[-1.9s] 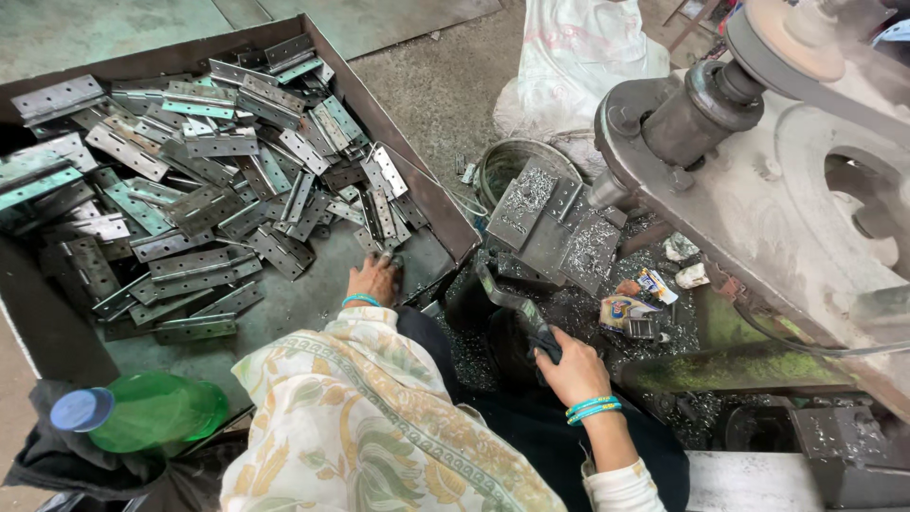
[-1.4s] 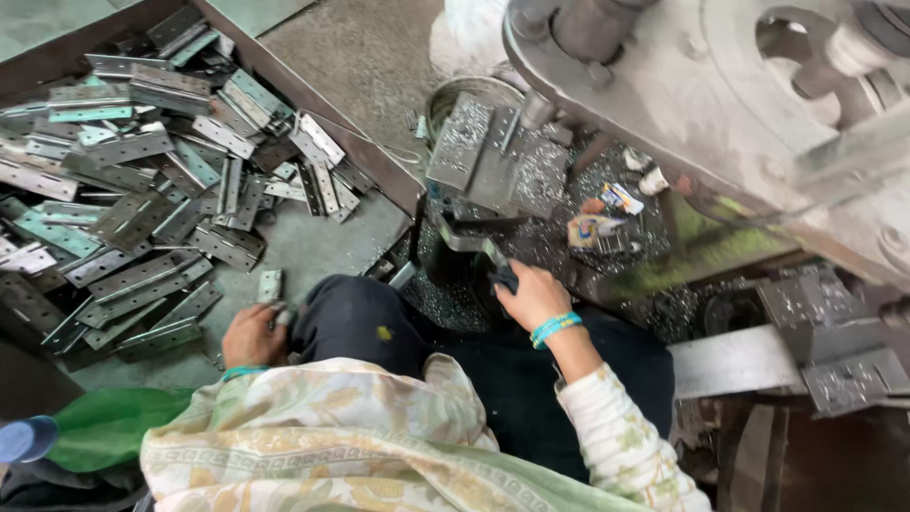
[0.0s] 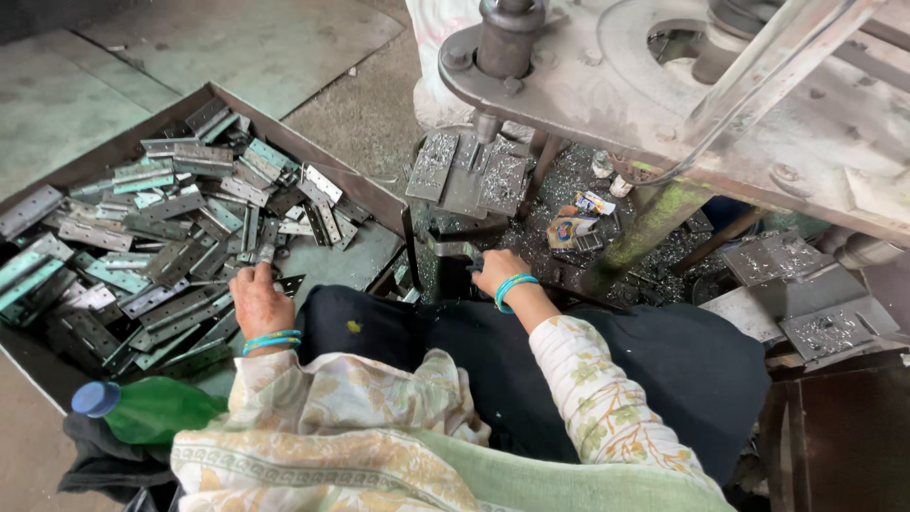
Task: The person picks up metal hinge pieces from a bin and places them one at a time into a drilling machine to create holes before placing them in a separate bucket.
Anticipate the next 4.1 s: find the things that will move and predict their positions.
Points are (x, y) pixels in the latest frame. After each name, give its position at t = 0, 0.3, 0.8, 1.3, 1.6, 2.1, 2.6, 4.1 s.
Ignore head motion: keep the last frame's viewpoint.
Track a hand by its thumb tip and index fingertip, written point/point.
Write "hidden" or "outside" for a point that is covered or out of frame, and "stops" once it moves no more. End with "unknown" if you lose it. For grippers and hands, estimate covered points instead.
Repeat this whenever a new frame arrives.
steel hinge: (264, 257) (285, 237) (424, 202) (470, 187) (469, 188) (477, 173) (469, 162) (467, 166)
bent metal drill lever with dark grip: (468, 253) (468, 256) (470, 259) (477, 270) (477, 264) (484, 294) (486, 287) (480, 321)
left hand: (270, 290)/(269, 270) (292, 271)/(295, 245) (400, 231)/(414, 202) (468, 241)/(479, 226) (456, 243)/(458, 228) (466, 217)/(465, 212) stops
right hand: (476, 276)/(486, 264) (475, 276)/(485, 265) (473, 285)/(482, 272) (476, 291)/(487, 270) (476, 291)/(486, 272) (483, 328)/(498, 301) (485, 316)/(500, 299) (473, 343)/(489, 316)

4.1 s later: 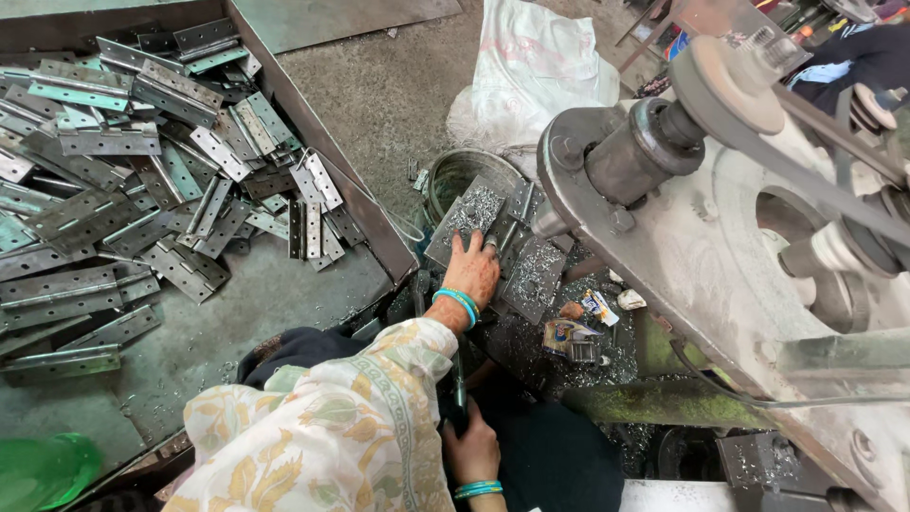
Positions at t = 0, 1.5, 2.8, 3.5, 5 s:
steel hinge: (513, 228) (508, 243) (515, 230) (519, 228) (497, 292)
bent metal drill lever with dark grip: (459, 395) (461, 399) (461, 395) (455, 396) (481, 378)
left hand: (490, 272)/(487, 265) (487, 268)/(486, 259) (497, 257)/(495, 248) (498, 256)/(495, 249) (492, 272)/(490, 263)
right hand: (446, 422)/(470, 391) (449, 427)/(467, 398) (453, 415)/(470, 392) (447, 420)/(469, 397) (513, 336)/(529, 315)

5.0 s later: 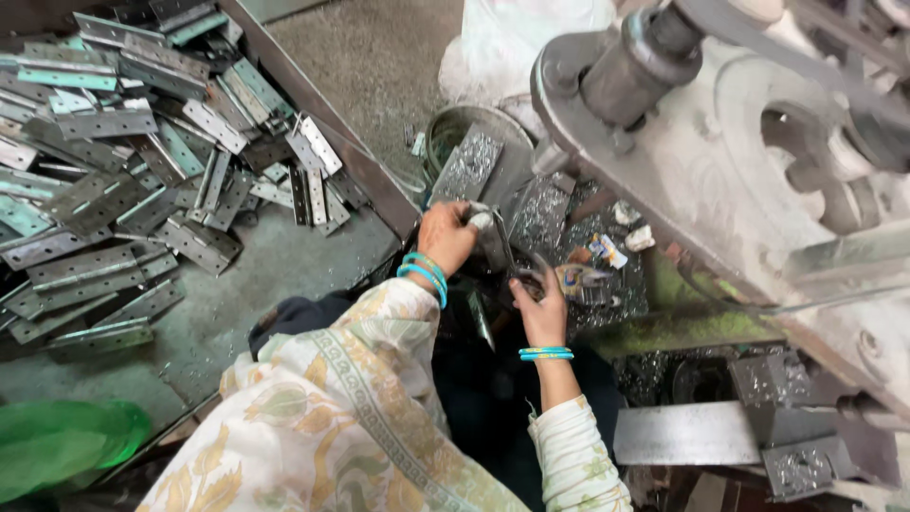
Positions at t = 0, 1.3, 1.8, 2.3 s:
steel hinge: (492, 239) (492, 191) stops
bent metal drill lever with dark grip: (483, 327) (465, 336) (474, 326) (477, 313)
right hand: (512, 283)/(527, 260) (452, 370)/(476, 336) (464, 359)/(484, 329) (470, 348)/(489, 321)

